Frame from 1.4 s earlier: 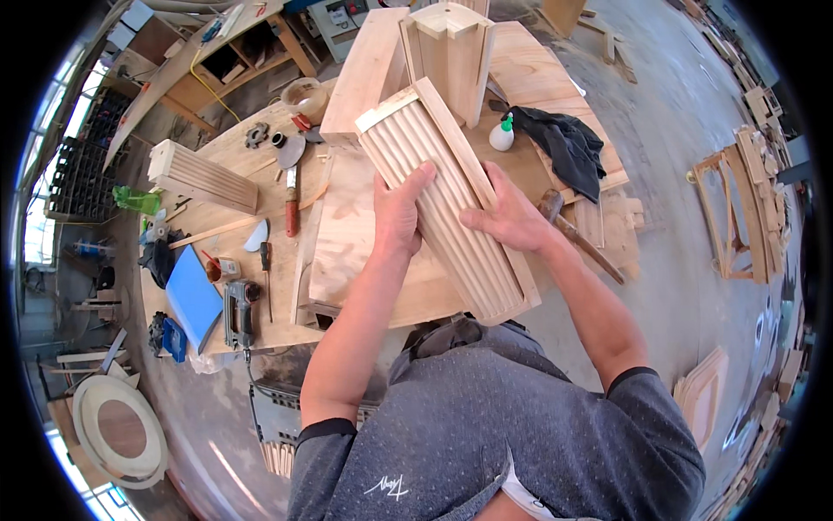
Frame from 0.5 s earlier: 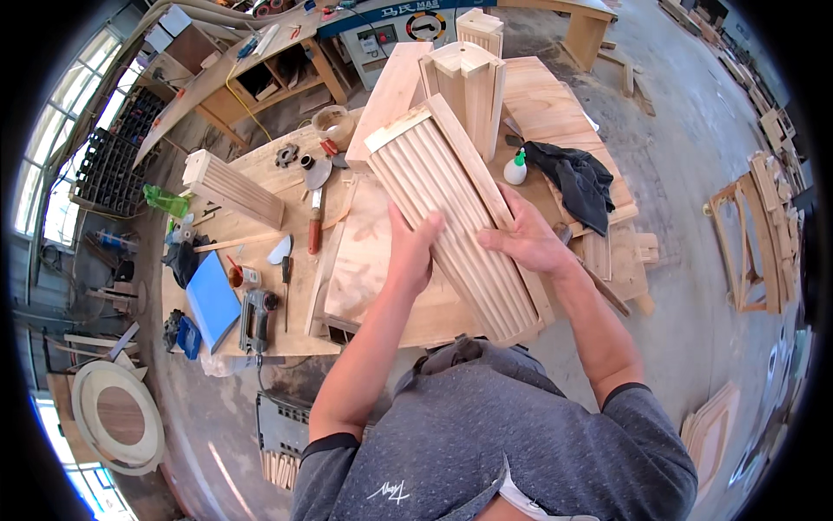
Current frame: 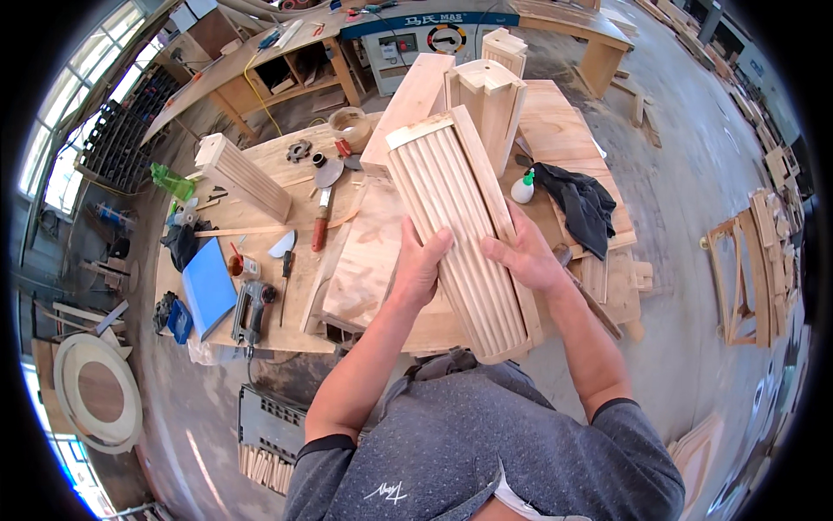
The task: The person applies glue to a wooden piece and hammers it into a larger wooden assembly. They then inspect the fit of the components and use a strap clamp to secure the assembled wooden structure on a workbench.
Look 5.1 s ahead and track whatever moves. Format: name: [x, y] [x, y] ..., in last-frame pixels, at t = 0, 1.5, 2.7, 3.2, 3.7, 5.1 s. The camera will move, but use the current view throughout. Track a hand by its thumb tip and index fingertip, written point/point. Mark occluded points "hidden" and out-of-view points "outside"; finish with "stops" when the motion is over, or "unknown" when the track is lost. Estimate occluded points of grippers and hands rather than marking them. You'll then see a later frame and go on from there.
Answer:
fluted wooden corner piece: [462, 234] [455, 243] [460, 277] [465, 283] [460, 257] [459, 267]
wooden mallet: [581, 284] [581, 284] [581, 284] [581, 284] [581, 284] [547, 266]
left hand: [449, 231]/[434, 207] [429, 220]/[435, 205] [421, 216]/[451, 226] [426, 223]/[455, 236] [442, 235]/[442, 234] [467, 297]/[458, 287]
right hand: [483, 243]/[482, 197] [484, 239]/[474, 198] [478, 229]/[466, 233] [474, 222]/[460, 229] [494, 221]/[468, 228] [542, 287]/[548, 267]

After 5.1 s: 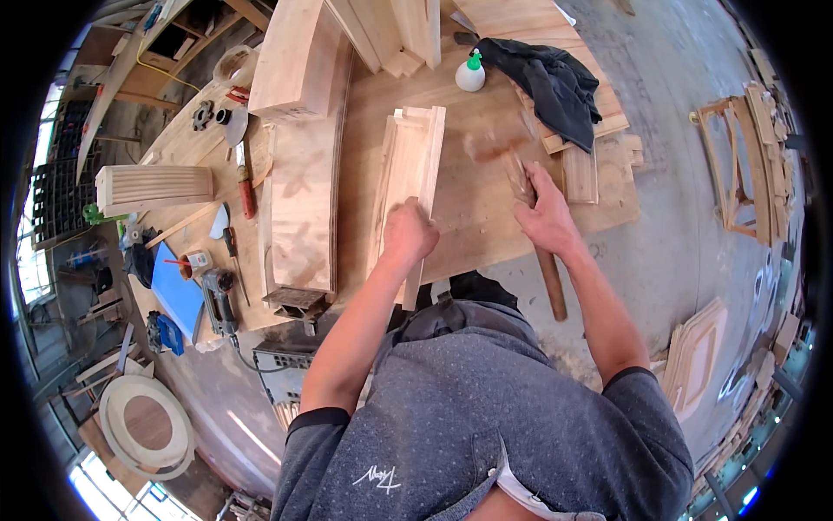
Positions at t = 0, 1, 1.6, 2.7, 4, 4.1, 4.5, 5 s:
fluted wooden corner piece: [409, 189] [409, 188] [388, 195] [388, 182] [356, 165] [354, 162] [372, 140] [397, 205]
wooden mallet: [518, 176] [475, 177] [526, 195] [543, 191] stops
left hand: [426, 224]/[414, 210] [427, 236]/[407, 206] [391, 221]/[391, 207] [381, 213]/[389, 191] [318, 156]/[339, 135] [312, 153]/[333, 132] [325, 171]/[351, 154] [372, 210]/[363, 191]
right hand: [516, 202]/[520, 172] [486, 218]/[490, 177] [522, 216]/[525, 203] [481, 178]/[480, 168] [416, 181]/[403, 146] [417, 176]/[404, 144] [449, 159]/[441, 149] [456, 74]/[468, 42]

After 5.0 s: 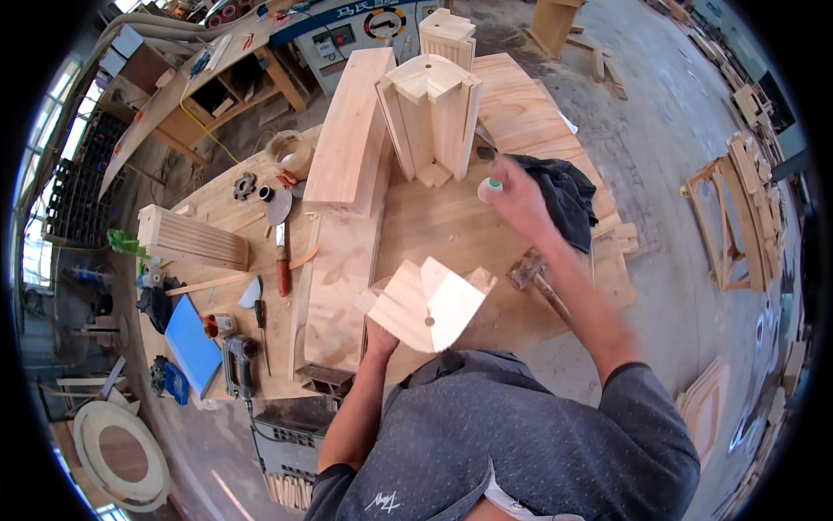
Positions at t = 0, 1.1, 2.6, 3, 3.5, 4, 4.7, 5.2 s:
fluted wooden corner piece: [427, 302] [442, 302] [404, 308] [410, 299] [404, 317] [399, 327] [393, 322] [393, 322]
fluted wooden corner piece: [429, 117] [421, 218] [445, 207] [448, 203] [478, 226] [473, 236] stops
fluted wooden corner piece: [448, 36] [448, 36] [448, 36] [448, 36] [448, 36] [448, 36] [445, 66] [500, 24]
left hand: [406, 305]/[397, 288] [450, 315]/[420, 280] [394, 345]/[395, 273] [401, 334]/[400, 276] [394, 332]/[405, 283] [391, 332]/[406, 281] [364, 385]/[336, 306] [335, 391]/[301, 320]
right hand: [483, 193]/[493, 163] [464, 234]/[468, 228] [473, 229]/[469, 205] [472, 228]/[467, 204] [493, 255]/[492, 230] [514, 243]/[500, 205] [443, 38]/[443, 38] outside

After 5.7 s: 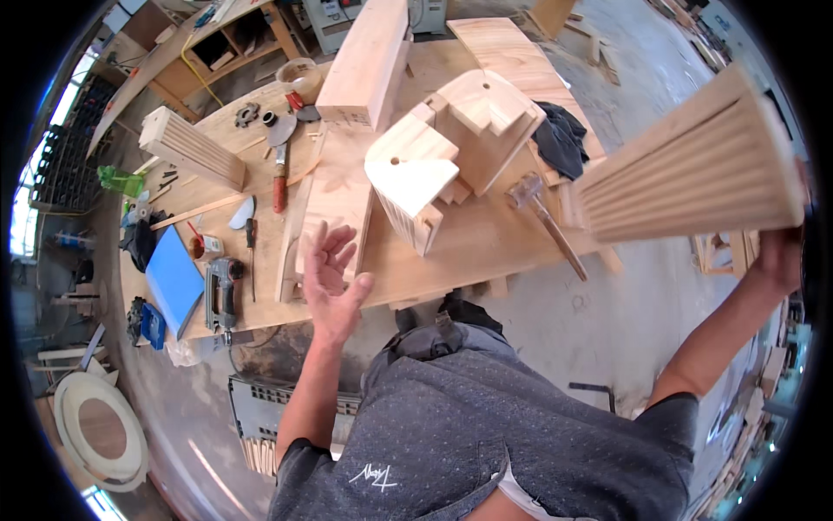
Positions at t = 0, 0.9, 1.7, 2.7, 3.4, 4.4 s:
fluted wooden corner piece: [690, 169] [498, 246] [496, 243] stops
fluted wooden corner piece: [191, 150] [191, 150] [191, 150] [176, 164] hidden [609, 242]
left hand: [375, 275]/[330, 221] [478, 297]/[417, 251] [493, 290]/[422, 242] [187, 157]/[177, 174] outside [604, 285]/[617, 256]
right hand: [795, 211]/[787, 170] [556, 232]/[536, 210] [554, 227]/[523, 202] [525, 324]/[522, 321] [600, 260]/[596, 252] [600, 241]/[602, 234]

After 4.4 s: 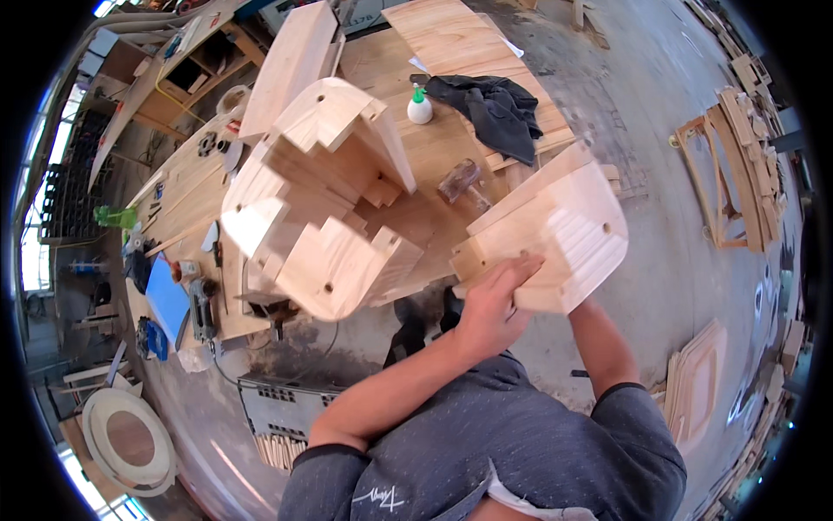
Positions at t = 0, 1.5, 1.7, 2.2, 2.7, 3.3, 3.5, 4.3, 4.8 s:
fluted wooden corner piece: [267, 215] [267, 215] [267, 215] [258, 233] [257, 226] [250, 217] [251, 216] [258, 221] [267, 225]
fluted wooden corner piece: [338, 128] [338, 128] [338, 128] [334, 126] [331, 121] [322, 118] [323, 115] [329, 114] [335, 123]
fluted wooden corner piece: [341, 267] [341, 267] [341, 267] [352, 308] [344, 301] [331, 297] [333, 294] [344, 297] [354, 302]
fluted wooden corner piece: [553, 234] [495, 208] [490, 209] [469, 211] [462, 204] [437, 194] [429, 188] [448, 189] [459, 202]
left hand: [527, 296]/[536, 261] [494, 251]/[465, 218] [489, 286]/[445, 242] [397, 333]/[383, 317] [400, 312]/[379, 289] [391, 302]/[373, 274] [395, 301]/[373, 271] [367, 298]/[365, 276] [400, 313]/[380, 287]
right hand: [560, 228]/[567, 218] [473, 229]/[476, 194] [465, 230]/[466, 196] [448, 233]/[447, 203] [449, 252]/[443, 202] [438, 262]/[449, 195] [426, 260]/[447, 189] [433, 257]/[443, 199] [462, 190]/[448, 166]

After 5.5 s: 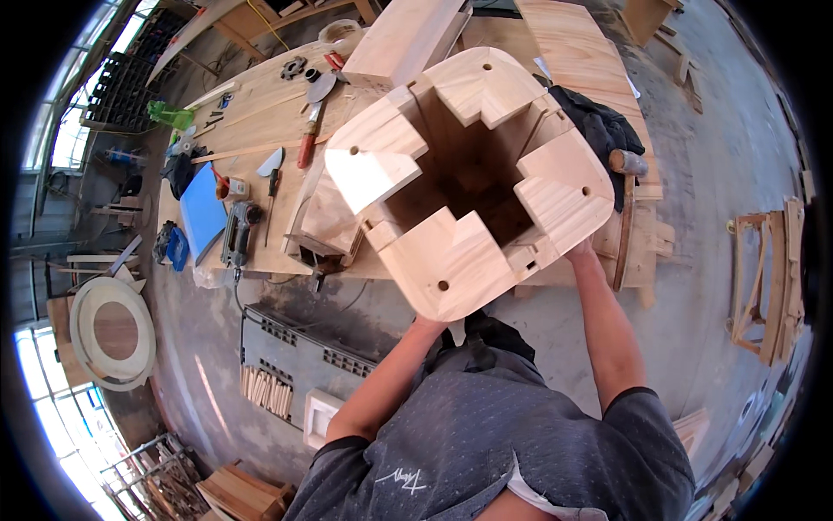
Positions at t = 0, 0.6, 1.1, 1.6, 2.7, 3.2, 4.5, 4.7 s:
fluted wooden corner piece: [376, 159] [340, 99] hidden hidden hidden hidden hidden hidden
fluted wooden corner piece: [484, 89] [445, 35] hidden hidden hidden hidden hidden hidden
fluted wooden corner piece: [449, 263] [394, 182] hidden hidden hidden hidden hidden hidden
fluted wooden corner piece: [564, 190] [455, 110] [455, 110] hidden hidden hidden hidden hidden
left hand: [467, 287]/[459, 262] [414, 322]/[415, 311] [501, 367]/[503, 358] [557, 408]/[560, 399] outside outside/[499, 516] stops
right hand: [565, 213]/[549, 195] [474, 372]/[481, 369] [472, 433]/[474, 427] [481, 468]/[478, 462] outside [469, 513]/[470, 511] outside outside

